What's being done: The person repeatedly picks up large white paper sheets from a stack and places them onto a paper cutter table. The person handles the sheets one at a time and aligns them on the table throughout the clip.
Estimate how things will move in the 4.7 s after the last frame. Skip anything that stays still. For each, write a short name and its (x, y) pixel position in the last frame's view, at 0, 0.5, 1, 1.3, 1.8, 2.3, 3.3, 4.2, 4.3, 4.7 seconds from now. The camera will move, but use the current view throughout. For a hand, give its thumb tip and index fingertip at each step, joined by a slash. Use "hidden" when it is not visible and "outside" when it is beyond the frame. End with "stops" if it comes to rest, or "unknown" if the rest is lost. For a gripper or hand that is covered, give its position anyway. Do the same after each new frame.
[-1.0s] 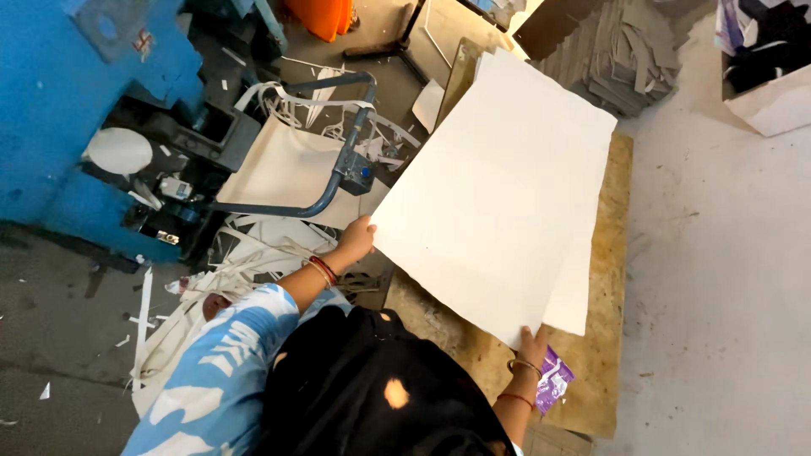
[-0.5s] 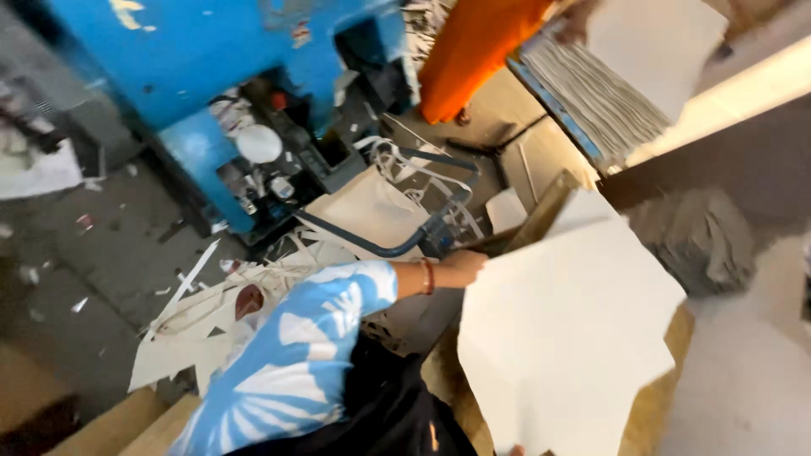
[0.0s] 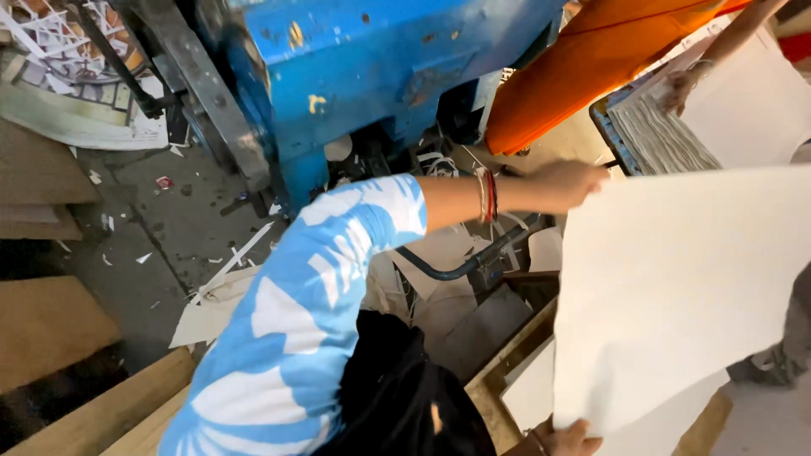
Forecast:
large white paper sheet: (678, 285) (532, 85) (456, 81) (449, 72) (692, 45) stops
large white paper sheet: (659, 424) (659, 424) (659, 424) (659, 424) (659, 424) (615, 338) (612, 328) (606, 315) (604, 316) (573, 318)
left hand: (594, 190)/(597, 189) (402, 22)/(393, 27) (337, 50)/(328, 47) (339, 26)/(325, 13) (299, 47)/(285, 13) (403, 86)/(407, 49) (503, 302)/(507, 299) (505, 312)/(502, 319) (503, 311)/(502, 318) (456, 274)/(458, 281)
right hand: (598, 448)/(619, 439) (519, 218)/(526, 212) (434, 194)/(462, 191) (434, 188)/(457, 182) (535, 308)/(535, 307) (512, 322)/(531, 343) (521, 313)/(528, 326) (519, 294)/(522, 309) (526, 296)/(519, 309) (543, 448)/outside

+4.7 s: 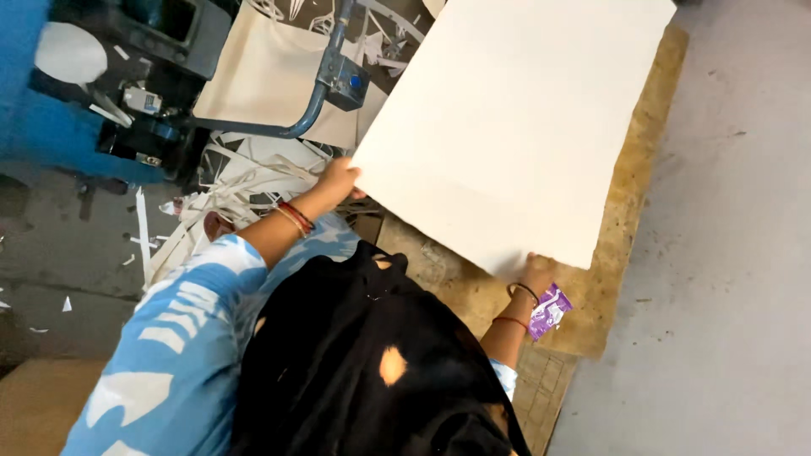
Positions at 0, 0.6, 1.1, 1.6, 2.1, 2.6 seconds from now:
large white paper sheet: (507, 120) (216, 78) outside outside outside outside
left hand: (362, 167)/(370, 170) outside outside outside outside outside
right hand: (533, 251)/(549, 257) (490, 175)/(488, 164) (328, 61)/(327, 70) (273, 96)/(278, 111) (247, 86)/(249, 85) (233, 86)/(265, 58)

